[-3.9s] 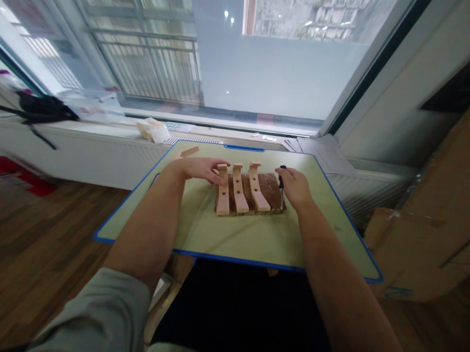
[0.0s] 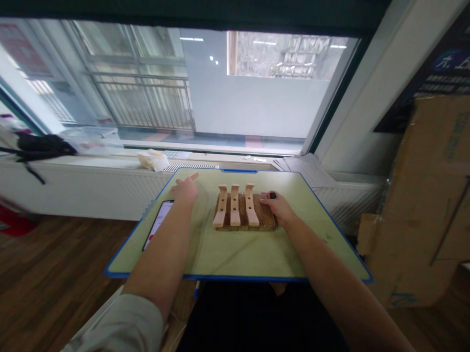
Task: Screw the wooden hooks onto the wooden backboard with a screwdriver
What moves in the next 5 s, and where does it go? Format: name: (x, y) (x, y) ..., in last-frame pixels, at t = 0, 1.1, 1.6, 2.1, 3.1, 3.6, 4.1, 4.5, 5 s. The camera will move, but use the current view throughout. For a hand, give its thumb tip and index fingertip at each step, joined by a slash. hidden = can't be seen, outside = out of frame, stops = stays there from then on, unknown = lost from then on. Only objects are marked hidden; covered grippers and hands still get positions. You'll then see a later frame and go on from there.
brown wooden backboard with hooks attached: (245, 212) (245, 212) (245, 212) (245, 212) (245, 212) (245, 212) (245, 212) (244, 219) (242, 230)
light wooden hook: (187, 180) (265, 201) (270, 208) (266, 210) (265, 212) (265, 211) (264, 209) (267, 218) (270, 234)
black-handled screwdriver: (273, 197) (280, 216) (283, 215) (279, 207) (272, 203) (273, 202) (272, 199) (271, 196) (270, 193)
left hand: (193, 187)/(189, 183) (244, 194)/(254, 194) (248, 178)/(249, 185) (258, 188)/(262, 192) (248, 202)/(260, 207) (248, 199)/(262, 204) (233, 167)/(229, 180) (237, 180)/(231, 196) (236, 188)/(235, 189)
right hand: (260, 201)/(265, 198) (270, 194)/(259, 198) (267, 207)/(261, 202) (263, 203)/(263, 198) (261, 201)/(265, 204) (262, 200)/(265, 202) (269, 194)/(265, 197) (269, 200)/(264, 204) (263, 193)/(260, 192)

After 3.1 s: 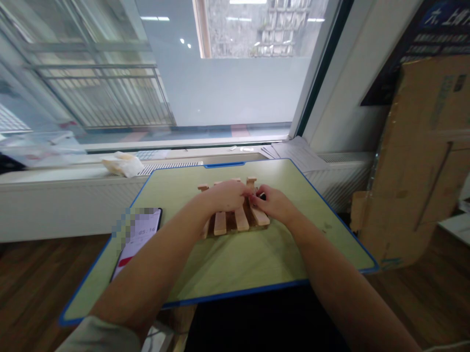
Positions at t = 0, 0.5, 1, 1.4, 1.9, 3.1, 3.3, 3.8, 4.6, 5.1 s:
brown wooden backboard with hooks attached: (234, 215) (234, 215) (234, 215) (232, 223) (233, 234) (239, 237) (239, 237) (239, 237) (230, 216) (230, 214)
light wooden hook: (257, 208) (256, 207) (255, 204) (260, 215) (265, 231) (270, 235) (270, 235) (270, 235) (255, 211) (253, 206)
black-handled screwdriver: (264, 198) (265, 196) (263, 192) (262, 188) (261, 185) hidden hidden (294, 194) (282, 215) (275, 203)
small metal screw: hidden hidden hidden (240, 187) (240, 187) (243, 188) (244, 188) (271, 174) (268, 195) (260, 185)
left hand: (236, 201)/(251, 204) (236, 197)/(253, 201) (214, 162)/(212, 177) (221, 176)/(218, 195) (223, 185)/(222, 185) (231, 194)/(238, 189) (230, 192)/(233, 192) (199, 175)/(207, 171) (196, 214)/(206, 214) (225, 205)/(220, 217)
right hand: (251, 196)/(256, 199) (252, 196)/(256, 196) (259, 187)/(255, 190) (260, 193)/(255, 198) (253, 186)/(250, 185) (246, 187)/(247, 189) (247, 187)/(247, 189) (273, 178)/(271, 183) (267, 197)/(267, 199) (262, 187)/(262, 188)

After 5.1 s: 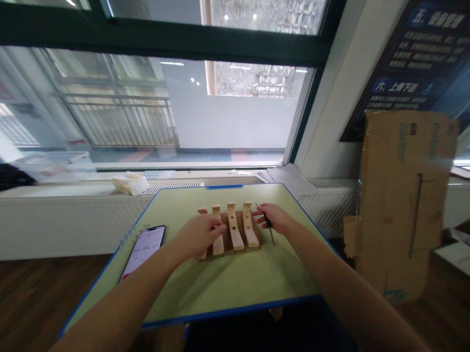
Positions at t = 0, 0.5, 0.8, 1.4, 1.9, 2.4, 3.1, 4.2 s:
black-handled screwdriver: (269, 224) (269, 232) (278, 221) (265, 219) hidden hidden hidden (272, 186)
small metal screw: (256, 206) (255, 214) (260, 205) (250, 217) (248, 216) (249, 218) (248, 220) (251, 216)
left hand: (225, 224)/(219, 234) (242, 232)/(240, 231) (243, 233)/(242, 233) (244, 232)/(245, 233) (245, 232)/(246, 231) (245, 231)/(243, 234) (243, 234)/(244, 234) (256, 196)/(248, 190)
right hand: (257, 209)/(257, 209) (256, 216)/(255, 218) (262, 207)/(264, 212) (253, 219)/(249, 221) (249, 216)/(248, 221) (247, 218)/(241, 221) (246, 219)/(245, 222) (276, 179)/(269, 175)

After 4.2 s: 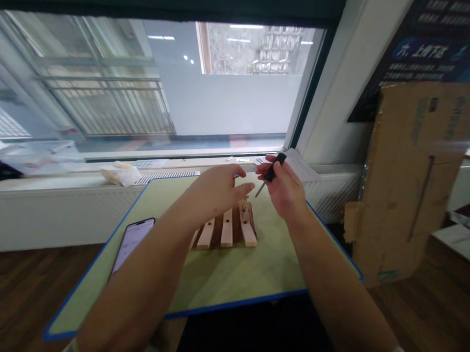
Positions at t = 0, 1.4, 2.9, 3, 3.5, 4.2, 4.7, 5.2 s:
black-handled screwdriver: (269, 175) (253, 193) stops
left hand: (250, 188)/(242, 180) (251, 194)/(248, 193) (256, 197)/(249, 195) stops
right hand: (274, 167)/(266, 163) (250, 189)/(249, 188) (261, 186)/(257, 178) (259, 186)/(257, 178) (257, 187)/(259, 179) stops

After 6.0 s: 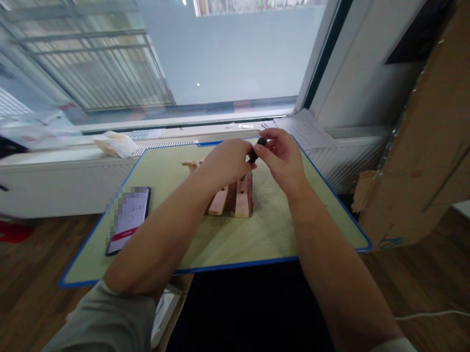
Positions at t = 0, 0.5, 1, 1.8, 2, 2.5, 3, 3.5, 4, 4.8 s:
right hand: (254, 147)/(258, 136) (253, 147)/(254, 136) (254, 146)/(255, 138) (253, 146)/(254, 133) (256, 145)/(253, 130) (252, 147)/(252, 134) (249, 150)/(251, 137) (250, 149)/(252, 136) (252, 148)/(249, 141) (247, 151)/(254, 143)

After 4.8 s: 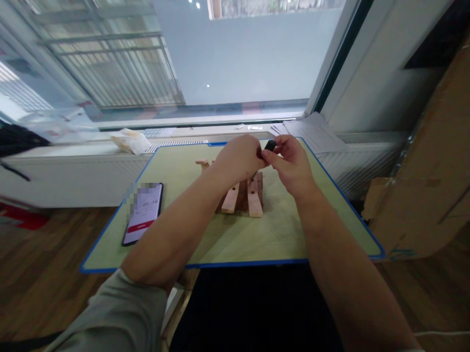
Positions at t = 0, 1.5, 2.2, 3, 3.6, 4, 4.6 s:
right hand: (261, 152)/(267, 145) (262, 153)/(268, 143) (264, 151)/(278, 150) (269, 147)/(268, 138) (261, 151)/(264, 141) stops

